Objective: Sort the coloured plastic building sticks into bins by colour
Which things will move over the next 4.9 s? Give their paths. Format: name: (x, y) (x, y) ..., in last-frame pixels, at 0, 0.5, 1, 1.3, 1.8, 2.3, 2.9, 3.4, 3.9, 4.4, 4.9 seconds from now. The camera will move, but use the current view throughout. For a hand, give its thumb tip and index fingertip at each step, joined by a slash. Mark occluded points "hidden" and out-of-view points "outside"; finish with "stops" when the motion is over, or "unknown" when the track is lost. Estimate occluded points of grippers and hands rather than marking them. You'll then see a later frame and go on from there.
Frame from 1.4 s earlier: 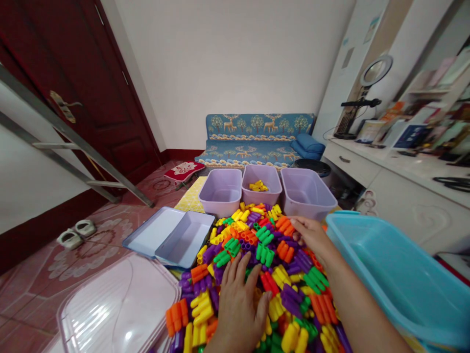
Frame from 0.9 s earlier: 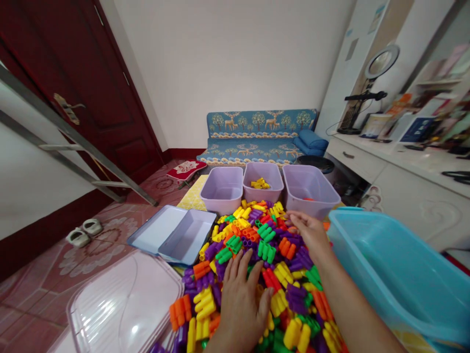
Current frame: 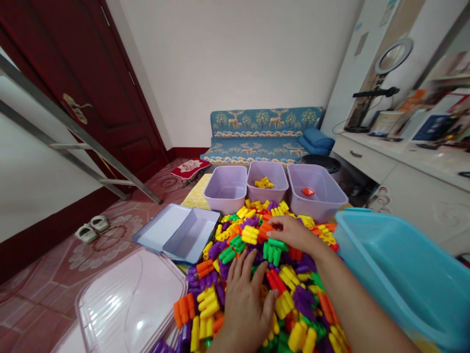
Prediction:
orange building stick piece: (267, 229) (336, 187) hidden hidden hidden hidden hidden hidden hidden hidden hidden
purple building stick piece: hidden hidden hidden (245, 224) (236, 184) (233, 192) stops
purple building stick piece: hidden hidden hidden hidden hidden hidden hidden hidden (272, 244) (263, 256) (229, 174)
left hand: (273, 289)/(269, 265) (272, 290)/(270, 273) (255, 257)/(259, 253) (241, 233)/(253, 218) (229, 194)/(238, 178) (273, 303)/(277, 263) (254, 258)/(254, 242) (251, 255)/(253, 241) (260, 259)/(264, 250) (261, 261)/(262, 248) (219, 197)/(224, 181)
right hand: (269, 233)/(269, 234) (314, 216)/(310, 213) (292, 241)/(288, 237) (291, 243)/(286, 239) (291, 243)/(286, 238) (291, 243)/(285, 238) (286, 248)/(285, 228) (280, 254)/(274, 245) (278, 251)/(275, 245) (271, 262)/(265, 251) (281, 254)/(275, 245)

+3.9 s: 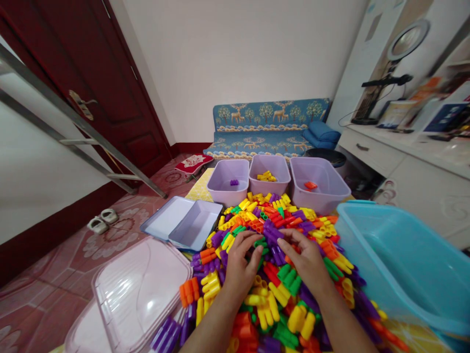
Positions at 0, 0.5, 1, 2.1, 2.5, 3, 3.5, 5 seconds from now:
purple building stick piece: (273, 233) (264, 244) (231, 165) hidden hidden hidden hidden hidden
purple building stick piece: hidden hidden hidden (278, 243) (269, 247) (237, 167) (239, 183) (239, 183)
left hand: (261, 247)/(265, 238) (262, 249)/(263, 236) (222, 188)/(226, 172) (270, 255)/(270, 237) (265, 249)/(272, 242) (229, 188)/(238, 176) (271, 261)/(267, 237) (252, 245)/(259, 224)
right hand: (279, 239)/(276, 234) (272, 249)/(266, 240) (281, 242)/(275, 234) (281, 253)/(275, 238) (278, 251)/(272, 243) (285, 241)/(280, 240) (290, 239)/(285, 237) (280, 233)/(274, 230)

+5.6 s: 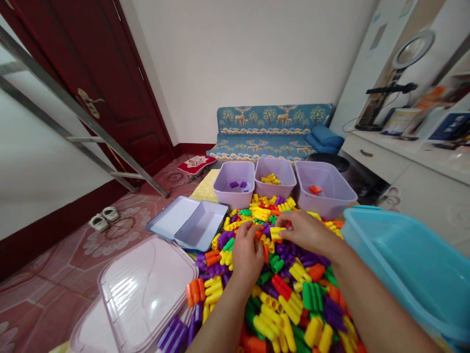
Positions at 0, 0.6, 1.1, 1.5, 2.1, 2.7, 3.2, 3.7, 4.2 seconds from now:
purple building stick piece: hidden hidden hidden hidden (288, 245) (278, 245) (277, 242) (278, 245) (278, 248)
left hand: (255, 242)/(263, 229) (255, 242)/(264, 233) (256, 241)/(265, 234) (256, 241)/(265, 235) (256, 241)/(265, 231) (282, 250)/(280, 238) (278, 247)/(277, 241) (279, 249)/(278, 243) (280, 250)/(280, 243)
right hand: (282, 230)/(278, 230) (307, 239)/(304, 235) (311, 252)/(307, 246) (287, 247)/(289, 223) (290, 251)/(286, 239) (289, 250)/(282, 241) (285, 253)/(281, 235) (282, 255)/(280, 240) (288, 251)/(283, 245)

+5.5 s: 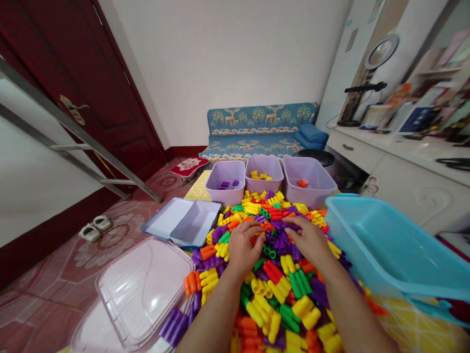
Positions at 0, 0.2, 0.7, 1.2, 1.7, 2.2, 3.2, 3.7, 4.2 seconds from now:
green building stick piece: hidden hidden (338, 201) (370, 242) stops
red building stick piece: hidden hidden hidden hidden (267, 231) (212, 207) (205, 225) stops
yellow building stick piece: hidden hidden hidden hidden hidden hidden (267, 232) (281, 243) hidden
left hand: (262, 235)/(266, 231) (262, 236)/(266, 232) (263, 235)/(267, 232) (262, 235)/(266, 232) (263, 233)/(261, 221) (208, 207)/(218, 205) (261, 233)/(263, 227) (255, 230)/(262, 228) (256, 231)/(262, 228)
right hand: (285, 227)/(280, 220) (257, 221)/(259, 213) (333, 211)/(345, 200) (280, 213)/(276, 196) (271, 230)/(269, 224) (275, 233)/(273, 225) (272, 237)/(267, 230) (284, 231)/(277, 228) (287, 227)/(285, 219)

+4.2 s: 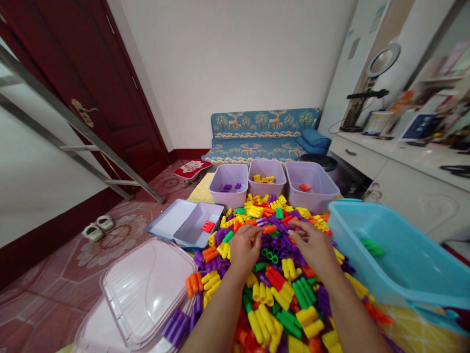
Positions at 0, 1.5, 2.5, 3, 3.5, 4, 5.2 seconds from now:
orange building stick piece: hidden (274, 245) (297, 185) stops
purple building stick piece: hidden hidden hidden (263, 228) (274, 239) (238, 182) (237, 187)
left hand: (259, 233)/(265, 231) (260, 233)/(265, 231) (256, 233)/(260, 222) (259, 238)/(261, 220) (260, 234)/(266, 231) (259, 235)/(265, 232) (257, 233)/(262, 228)
right hand: (290, 230)/(288, 223) (276, 242)/(272, 238) (270, 232)/(257, 218) (267, 230)/(265, 228) (278, 242)/(273, 238) (265, 203)/(260, 194) (277, 200)/(275, 191)

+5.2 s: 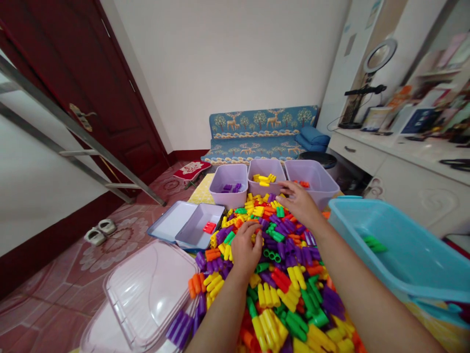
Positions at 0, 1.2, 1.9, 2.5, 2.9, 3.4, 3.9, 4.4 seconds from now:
purple building stick piece: hidden hidden hidden (273, 229) (267, 233) (251, 196) (229, 188) hidden
left hand: (259, 233)/(264, 227) (250, 230)/(257, 224) (251, 233)/(259, 225) (259, 235)/(266, 229) (265, 236)/(266, 227) (242, 203)/(251, 192) (268, 240)/(266, 221) (267, 241)/(264, 218)
right hand: (277, 200)/(275, 190) (273, 250)/(264, 236) (269, 249)/(259, 232) (274, 230)/(274, 227) (275, 237)/(271, 224) (281, 235)/(276, 232) (283, 233)/(278, 229) (275, 228)/(273, 214)

